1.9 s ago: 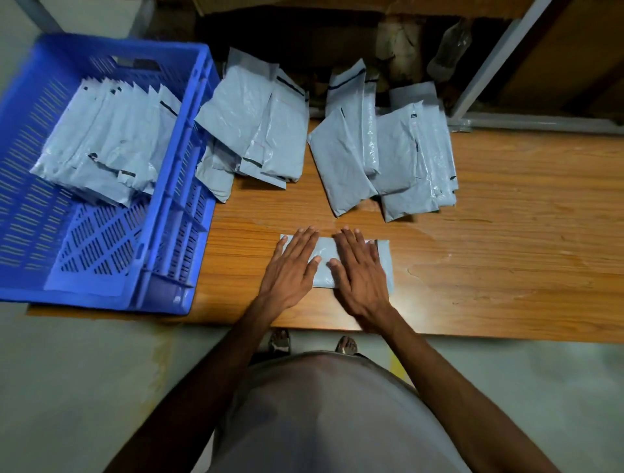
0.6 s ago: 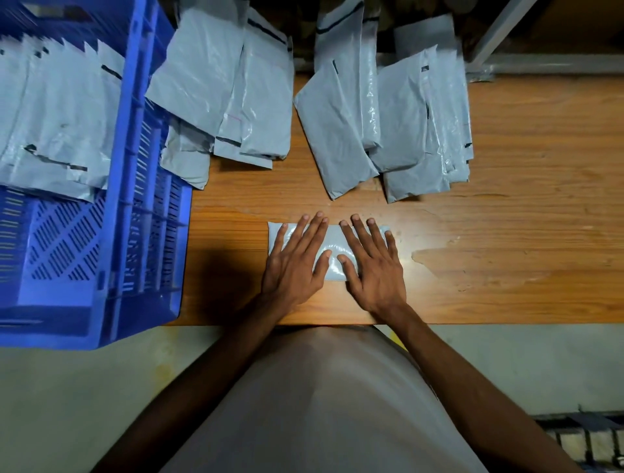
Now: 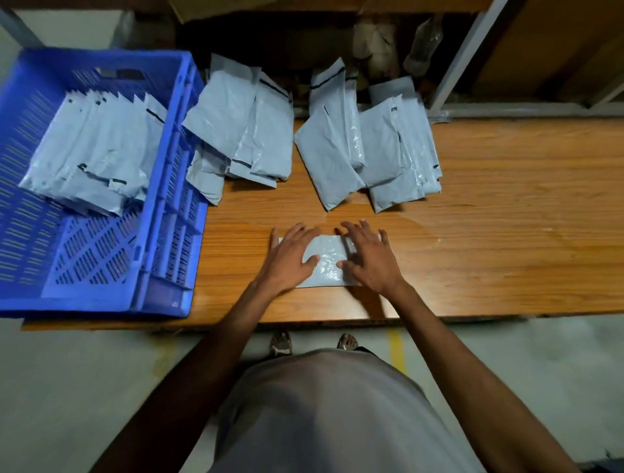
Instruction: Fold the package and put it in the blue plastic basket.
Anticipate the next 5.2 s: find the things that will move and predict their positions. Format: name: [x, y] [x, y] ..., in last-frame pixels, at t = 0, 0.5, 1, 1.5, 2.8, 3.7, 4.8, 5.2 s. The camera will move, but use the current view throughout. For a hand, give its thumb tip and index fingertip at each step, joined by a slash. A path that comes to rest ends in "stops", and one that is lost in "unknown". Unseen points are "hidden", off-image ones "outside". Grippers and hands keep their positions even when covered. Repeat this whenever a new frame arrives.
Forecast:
grey plastic mailer package: [329, 259] [328, 247] [326, 250] [325, 248] [330, 249] [329, 249] [332, 249] [326, 251]
left hand: [317, 256]/[319, 228] [308, 269]/[319, 251] [315, 246]/[311, 222] [315, 246]/[311, 221] [329, 247]/[326, 220] [329, 245]/[327, 221] [346, 245]/[346, 222] [337, 235]/[330, 215]
right hand: [338, 263]/[345, 226] [355, 279]/[345, 256] [337, 246]/[339, 221] [337, 245]/[337, 220] [350, 246]/[351, 221] [350, 246]/[350, 222] [368, 247]/[367, 223] [367, 245]/[368, 223]

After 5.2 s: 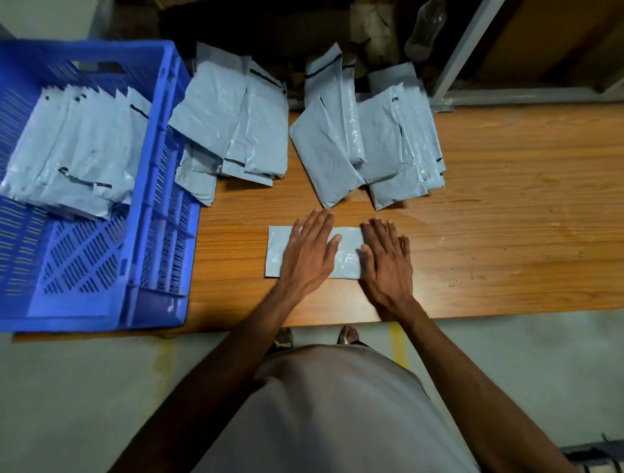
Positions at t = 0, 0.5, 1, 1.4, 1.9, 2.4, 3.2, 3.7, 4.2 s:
left hand: [336, 237]/[329, 214] [311, 244]/[306, 219] [311, 244]/[306, 218] [299, 242]/[294, 216] [285, 276]/[281, 250] [278, 265]/[267, 243] [312, 259]/[305, 232] stops
right hand: [368, 246]/[369, 223] [334, 247]/[335, 221] [333, 246]/[334, 221] [340, 248]/[341, 223] [360, 290]/[354, 251] [374, 253]/[384, 232] [335, 260]/[330, 234] stops

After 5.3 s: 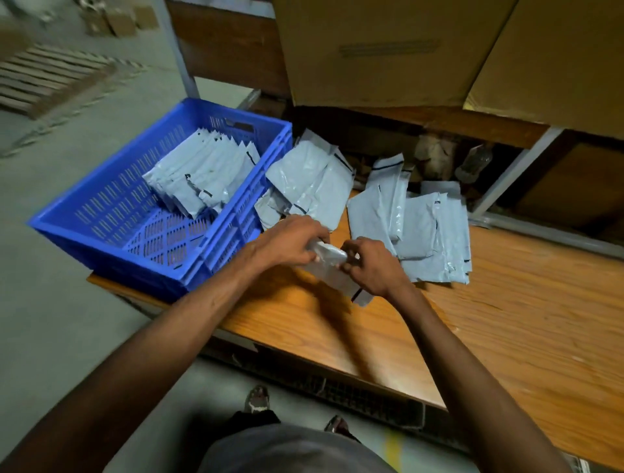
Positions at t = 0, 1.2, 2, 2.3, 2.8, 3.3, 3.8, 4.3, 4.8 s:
grey plastic mailer package: [333, 268] [220, 136] [237, 177] [243, 177] [240, 175] [237, 174] [229, 173] [244, 176] [244, 176]
left hand: [317, 255]/[326, 237] [218, 127]/[234, 125] [230, 159]/[254, 153] [226, 175]/[246, 142] [226, 175]/[246, 141] [229, 174]/[248, 141] [231, 154]/[244, 131] [256, 126]/[265, 107] [332, 193]/[341, 177]
right hand: [339, 263]/[343, 255] [218, 139]/[226, 146] [231, 170]/[240, 184] [238, 170]/[254, 180] [238, 162]/[252, 170] [232, 157]/[250, 162] [234, 154]/[248, 147] [273, 134]/[286, 126] [355, 208]/[367, 197]

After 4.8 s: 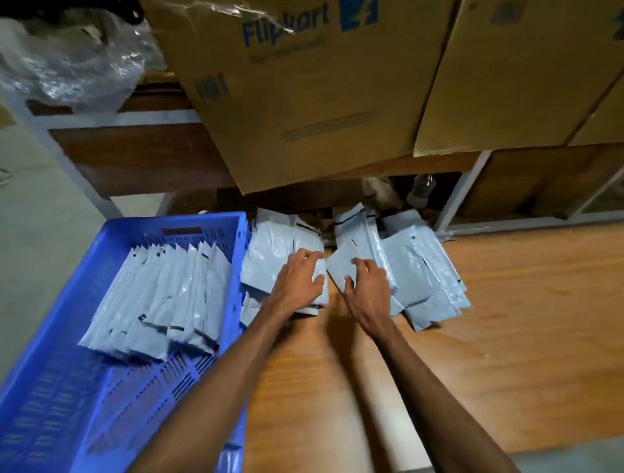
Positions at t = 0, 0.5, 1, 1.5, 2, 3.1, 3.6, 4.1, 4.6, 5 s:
grey plastic mailer package: [355, 273] [360, 289] [356, 268] [367, 267] [383, 286] [376, 376] stops
left hand: [322, 275]/[322, 253] [349, 304]/[340, 285] [340, 272]/[326, 246] [338, 280]/[358, 255] [370, 272]/[358, 270] [377, 377]/[368, 349] [386, 378]/[372, 348] [384, 375]/[372, 346] [383, 373]/[371, 346] [362, 378]/[347, 348]
right hand: [349, 279]/[354, 263] [383, 305]/[377, 283] [389, 279]/[392, 265] [429, 299]/[403, 277] [421, 296]/[439, 309] [411, 376]/[405, 351] [408, 372]/[400, 346] [405, 371]/[398, 342] [404, 371]/[399, 343] [384, 373]/[376, 345]

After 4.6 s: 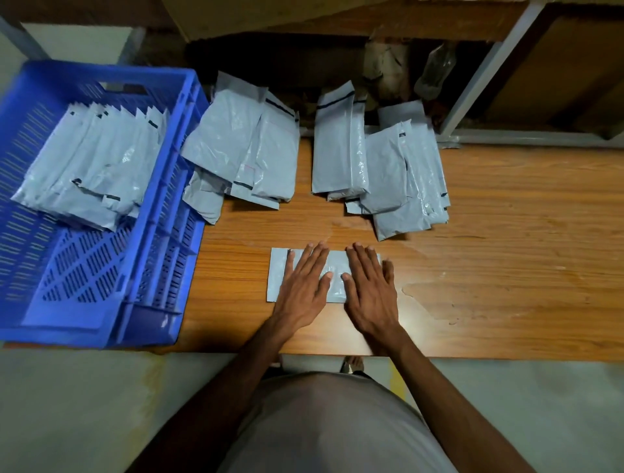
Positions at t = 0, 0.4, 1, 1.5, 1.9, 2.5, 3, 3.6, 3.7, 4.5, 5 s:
left hand: [329, 272]/[325, 246] [307, 274]/[299, 245] [308, 274]/[299, 244] [309, 275]/[307, 248] [291, 289]/[299, 278] [322, 282]/[316, 252] [322, 280]/[318, 251] [298, 279]/[292, 251] [296, 279]/[289, 252] [291, 273]/[287, 249] [273, 277]/[270, 252]
right hand: [351, 274]/[354, 248] [330, 273]/[329, 245] [327, 272]/[326, 245] [345, 277]/[349, 258] [356, 301]/[350, 276] [341, 285]/[347, 255] [341, 282]/[345, 255] [321, 282]/[322, 253] [319, 282]/[320, 253] [317, 278]/[317, 250] [302, 274]/[301, 247]

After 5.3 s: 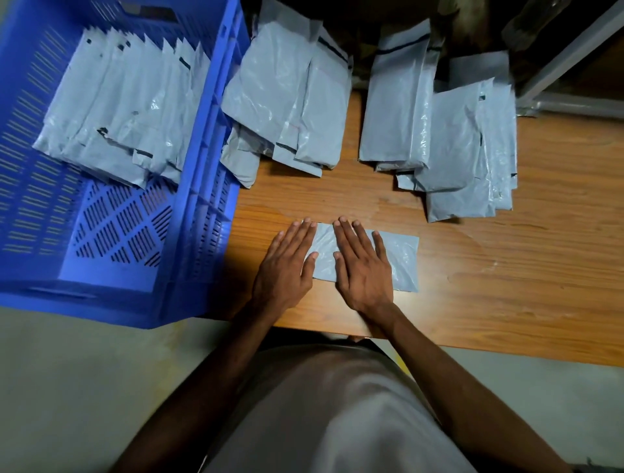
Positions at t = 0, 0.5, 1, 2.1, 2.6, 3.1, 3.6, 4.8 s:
grey plastic mailer package: [354, 257] [357, 258] [361, 255] [354, 264] [265, 144] [119, 36] [168, 81] [190, 115]
left hand: [312, 253]/[309, 224] [355, 256]/[352, 225] [357, 255]/[354, 222] [347, 252]/[357, 231] [233, 106]/[261, 93] [104, 21]/[128, 9] [167, 74]/[180, 73] [185, 89]/[194, 74]
right hand: [341, 252]/[342, 223] [379, 258]/[386, 228] [380, 258]/[390, 229] [367, 258]/[373, 244] [265, 141]/[286, 139] [105, 50]/[121, 33] [157, 109]/[171, 89] [174, 129]/[199, 121]

